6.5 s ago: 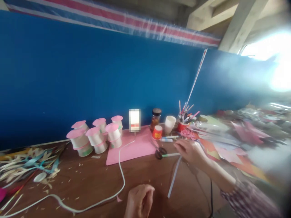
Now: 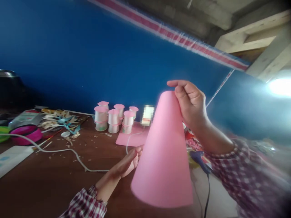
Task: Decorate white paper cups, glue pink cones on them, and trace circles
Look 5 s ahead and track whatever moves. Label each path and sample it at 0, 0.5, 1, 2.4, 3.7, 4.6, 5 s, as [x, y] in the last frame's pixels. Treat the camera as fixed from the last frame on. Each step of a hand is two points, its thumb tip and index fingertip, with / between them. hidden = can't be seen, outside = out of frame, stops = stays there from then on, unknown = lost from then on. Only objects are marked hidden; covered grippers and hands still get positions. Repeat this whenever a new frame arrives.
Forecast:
large pink paper sheet: [165, 154] [150, 165] [169, 146] [141, 133] [124, 183] [181, 184] [173, 189]
white charging cable: [95, 171] [95, 171] [95, 171] [95, 171] [95, 171] [104, 171] [106, 163]
right hand: [178, 86]/[168, 85] [159, 97]/[158, 94] [173, 100]/[170, 99] [187, 121]/[185, 125] [165, 157]/[151, 158] [189, 171]/[188, 176] [181, 173]/[178, 179]

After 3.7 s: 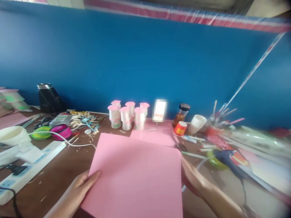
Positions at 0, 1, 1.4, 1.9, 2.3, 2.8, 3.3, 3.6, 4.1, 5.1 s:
large pink paper sheet: [136, 179] [202, 188] [192, 192] [156, 184] [141, 181] [142, 180] [164, 180] stops
white charging cable: [89, 145] [121, 166] [121, 159] [119, 154] [120, 161] [121, 162] [126, 164] [121, 166] stops
left hand: [104, 171]/[105, 175] [131, 164]/[132, 159] [127, 158]/[127, 159] [124, 154]/[124, 154] [123, 160]/[125, 159] [124, 161]/[126, 160] [128, 170]/[129, 162] [140, 177]/[143, 167] [145, 188]/[148, 177] [148, 191]/[150, 183]
right hand: [178, 155]/[164, 155] [212, 173]/[211, 180] [201, 175]/[197, 181] [170, 162]/[167, 164] [172, 174]/[170, 158] outside/[149, 197] [181, 204]/[171, 188] [198, 188]/[189, 176] [227, 168]/[222, 166] [224, 167]/[219, 165]

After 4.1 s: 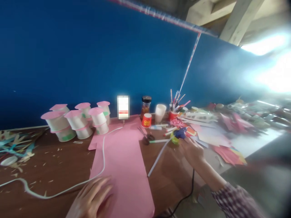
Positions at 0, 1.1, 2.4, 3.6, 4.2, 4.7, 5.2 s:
large pink paper sheet: [123, 176] [123, 176] [123, 176] [114, 193] [103, 208] [100, 210] [87, 214]
red paper cup: [146, 121] [146, 121] [146, 121] [144, 124] [133, 154] [130, 163] [122, 167]
white charging cable: [73, 188] [73, 188] [73, 188] [73, 188] [73, 188] [73, 188] [59, 195]
left hand: [110, 199]/[112, 185] [113, 200]/[114, 190] [112, 200]/[116, 194] [113, 199]/[121, 185] outside/[121, 192] outside/[116, 198] [56, 198]/[65, 192]

